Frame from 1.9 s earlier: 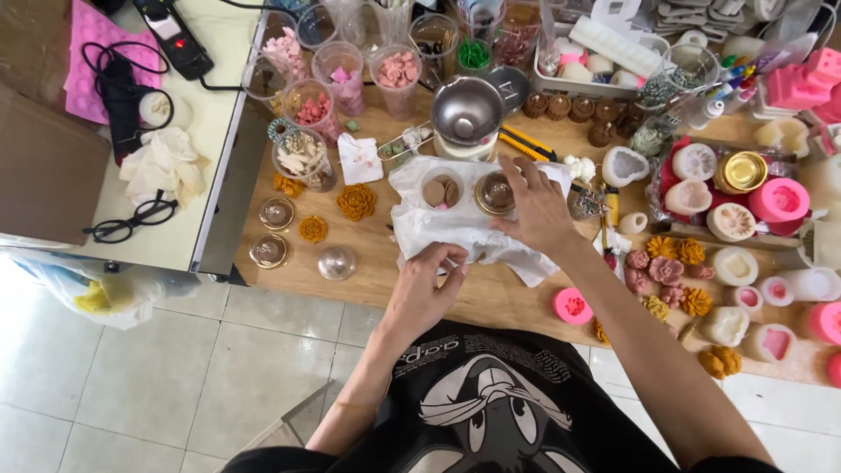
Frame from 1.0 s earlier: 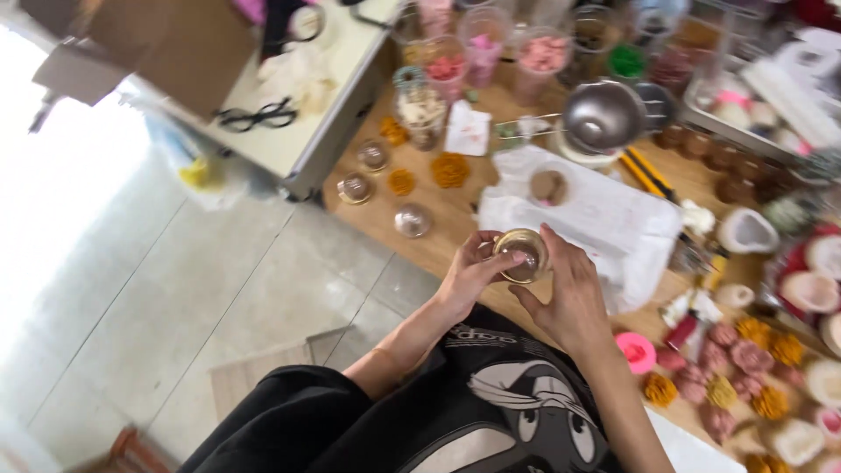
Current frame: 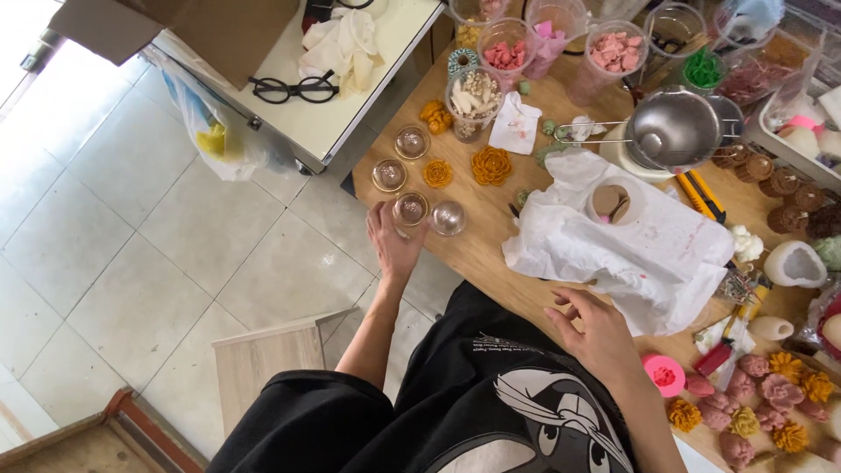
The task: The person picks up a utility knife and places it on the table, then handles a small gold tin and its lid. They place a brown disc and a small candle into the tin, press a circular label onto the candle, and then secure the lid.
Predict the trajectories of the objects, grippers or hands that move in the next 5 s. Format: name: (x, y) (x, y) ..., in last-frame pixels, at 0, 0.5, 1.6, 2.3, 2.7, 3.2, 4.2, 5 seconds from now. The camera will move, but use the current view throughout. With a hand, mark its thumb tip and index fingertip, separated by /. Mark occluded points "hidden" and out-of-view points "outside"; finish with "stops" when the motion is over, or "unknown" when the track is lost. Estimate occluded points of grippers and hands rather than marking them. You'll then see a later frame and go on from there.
stack of clear plastic dome lids: (447, 218) (472, 217) hidden hidden (512, 224) stops
stack of gold tins: outside outside outside outside outside (820, 310) (728, 292) (751, 302)
left hand: (429, 221)/(393, 198) (480, 234)/(462, 198) (576, 238)/(574, 220) (636, 252)/(645, 233) (653, 275)/(660, 260) (750, 301)/(757, 254) (703, 292)/(717, 255) (712, 306)/(704, 307)
right hand: (549, 313)/(558, 292) (583, 289)/(593, 268) (738, 343)/(739, 345) outside outside (774, 342)/outside (698, 331)/(770, 255) (708, 322)/(782, 267)

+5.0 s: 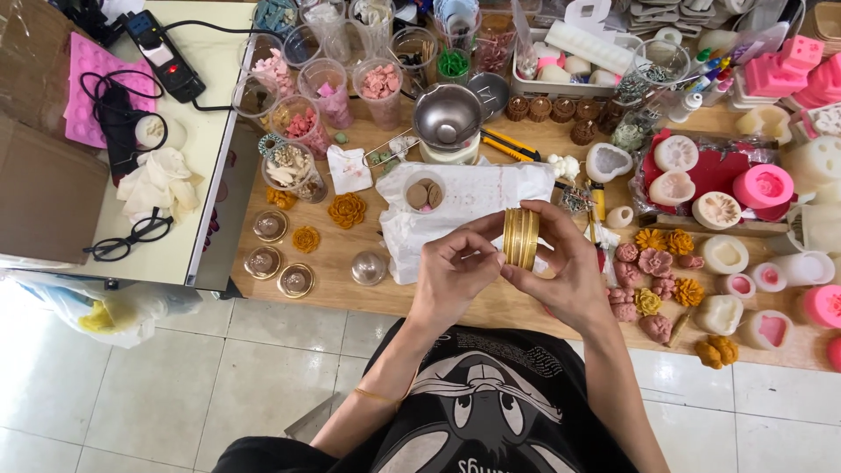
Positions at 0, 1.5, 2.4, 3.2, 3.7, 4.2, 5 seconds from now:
stack of gold tins: (520, 239) (499, 296) stops
single shallow gold tin: hidden (434, 237) (480, 226) (479, 201) stops
small brown candle: (583, 131) (583, 131) (583, 131) (583, 131) (583, 131) (556, 144) (506, 167)
left hand: (499, 257)/(496, 260) (401, 244)/(405, 248) (422, 251)/(433, 254) (396, 281)/(392, 290) (415, 241)/(419, 244) (428, 236)/(428, 236) (442, 237)/(442, 236)
right hand: (503, 270)/(522, 204) (488, 322)/(494, 276) (467, 262)/(487, 198) (499, 196)/(504, 204) (564, 157)/(595, 143) (578, 143)/(614, 107) (505, 183)/(535, 133)

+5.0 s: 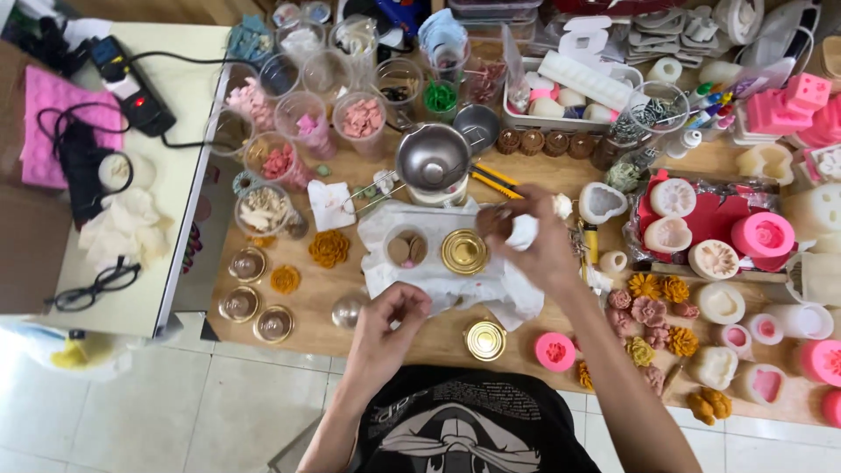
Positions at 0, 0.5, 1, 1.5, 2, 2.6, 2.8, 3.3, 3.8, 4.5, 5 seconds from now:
small brown candle: (494, 222) (462, 253) stops
round brown paper label: hidden hidden hidden hidden (484, 201) (506, 258) (524, 266) (504, 271) hidden hidden hidden
left hand: (426, 308)/(425, 306) (398, 336)/(399, 332) (385, 307)/(387, 304) (414, 260)/(408, 250) (421, 240)/(419, 236) (458, 250)/(452, 238) (464, 253)/(461, 242) (447, 249)/(455, 240) (453, 247)/(456, 241) (456, 254)/(455, 242) (459, 252)/(462, 245)
right hand: (492, 241)/(523, 190) (458, 274)/(465, 221) (421, 266)/(422, 246) (437, 249)/(433, 241) (479, 200)/(475, 190) (516, 249)/(510, 247) (529, 255)/(524, 252) (507, 266)/(493, 236) (472, 271)/(468, 235) (477, 249)/(476, 242) (474, 250)/(472, 242)

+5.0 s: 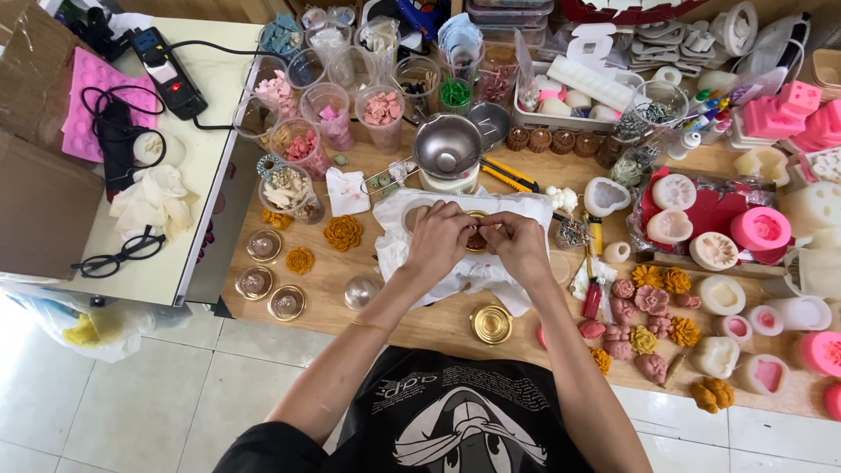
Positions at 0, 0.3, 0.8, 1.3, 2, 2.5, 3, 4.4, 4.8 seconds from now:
round brown paper label: hidden hidden hidden hidden hidden (507, 229) (495, 220) (480, 227) (481, 226)
left hand: (470, 231)/(473, 225) (467, 224)/(475, 220) (468, 214)/(459, 213) (465, 221)/(459, 227) (472, 218)/(472, 217) (478, 220)/(471, 220) (478, 220)/(477, 217) stops
right hand: (485, 230)/(483, 223) (480, 228)/(480, 221) (475, 226)/(474, 226) (474, 226)/(474, 221) (475, 230)/(476, 226) (512, 207)/(496, 213) (503, 212)/(500, 206) (492, 215)/(486, 212) (488, 215)/(488, 211)

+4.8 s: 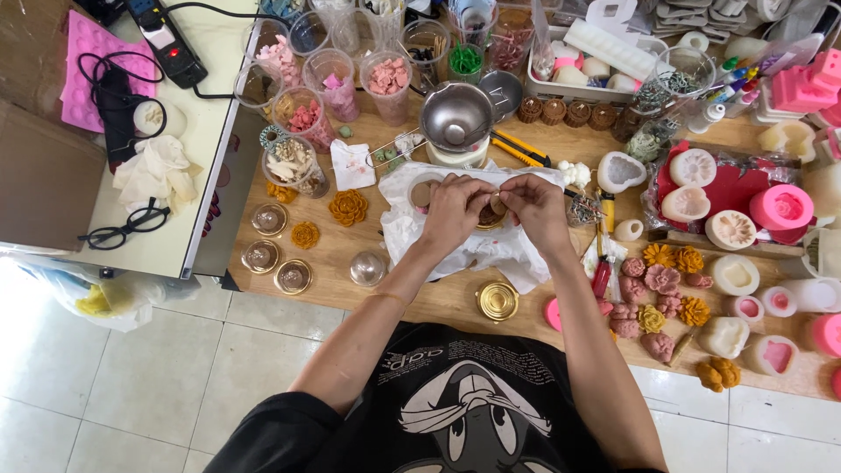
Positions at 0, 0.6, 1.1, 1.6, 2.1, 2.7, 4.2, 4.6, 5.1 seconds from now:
left hand: (489, 198)/(494, 190) (471, 207)/(496, 182) (488, 189)/(483, 189) (482, 191)/(486, 176) (478, 200)/(474, 197) (484, 197)/(475, 204) (480, 208)/(482, 202) (481, 211)/(480, 205) (479, 211)/(487, 202)
right hand: (502, 194)/(501, 190) (499, 202)/(497, 191) (497, 201)/(501, 190) (498, 204)/(497, 196) (506, 202)/(507, 191) (491, 210)/(494, 212) (493, 210)/(497, 205) stops

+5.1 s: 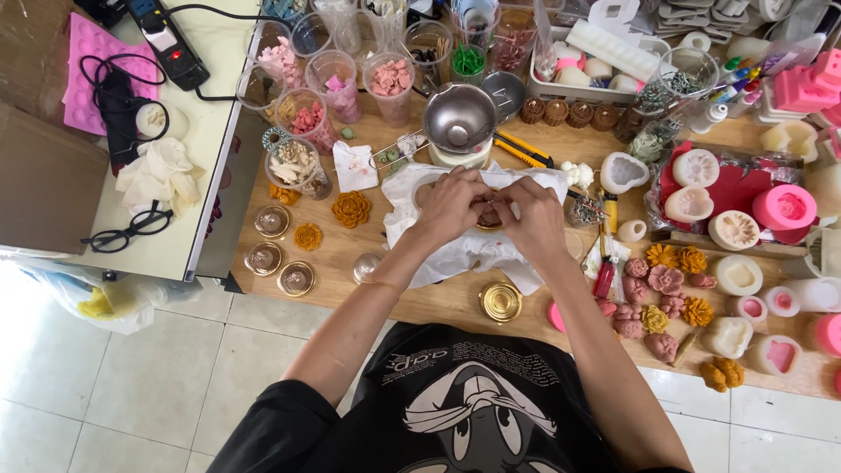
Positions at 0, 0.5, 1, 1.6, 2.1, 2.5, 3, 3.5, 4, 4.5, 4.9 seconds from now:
stack of clear plastic dome lids: (367, 268) (367, 268) (367, 268) (367, 268) (367, 268) (367, 268) (377, 270) (414, 268) (500, 274) (464, 278) (357, 274)
single clear plastic dome lid: hidden hidden hidden hidden hidden hidden hidden hidden hidden (528, 284) (577, 266)
left hand: (481, 207)/(489, 198) (481, 208)/(483, 202) (478, 208)/(484, 202) (487, 210)/(487, 201) (485, 208)/(492, 200) (432, 212)/(426, 193) (395, 285)/(369, 249) (413, 277)/(399, 249) (501, 276)/(499, 241) (492, 278)/(473, 232) (381, 276)/(338, 255)
right hand: (497, 205)/(500, 199) (492, 199)/(500, 204) (492, 198)/(506, 210) (500, 204)/(497, 201) (502, 202)/(499, 200) (558, 216)/(556, 218) (554, 244)/(554, 241) (496, 283)/(497, 267) (527, 294)/(517, 285) (547, 280)/(537, 280) (618, 251)/(602, 243)

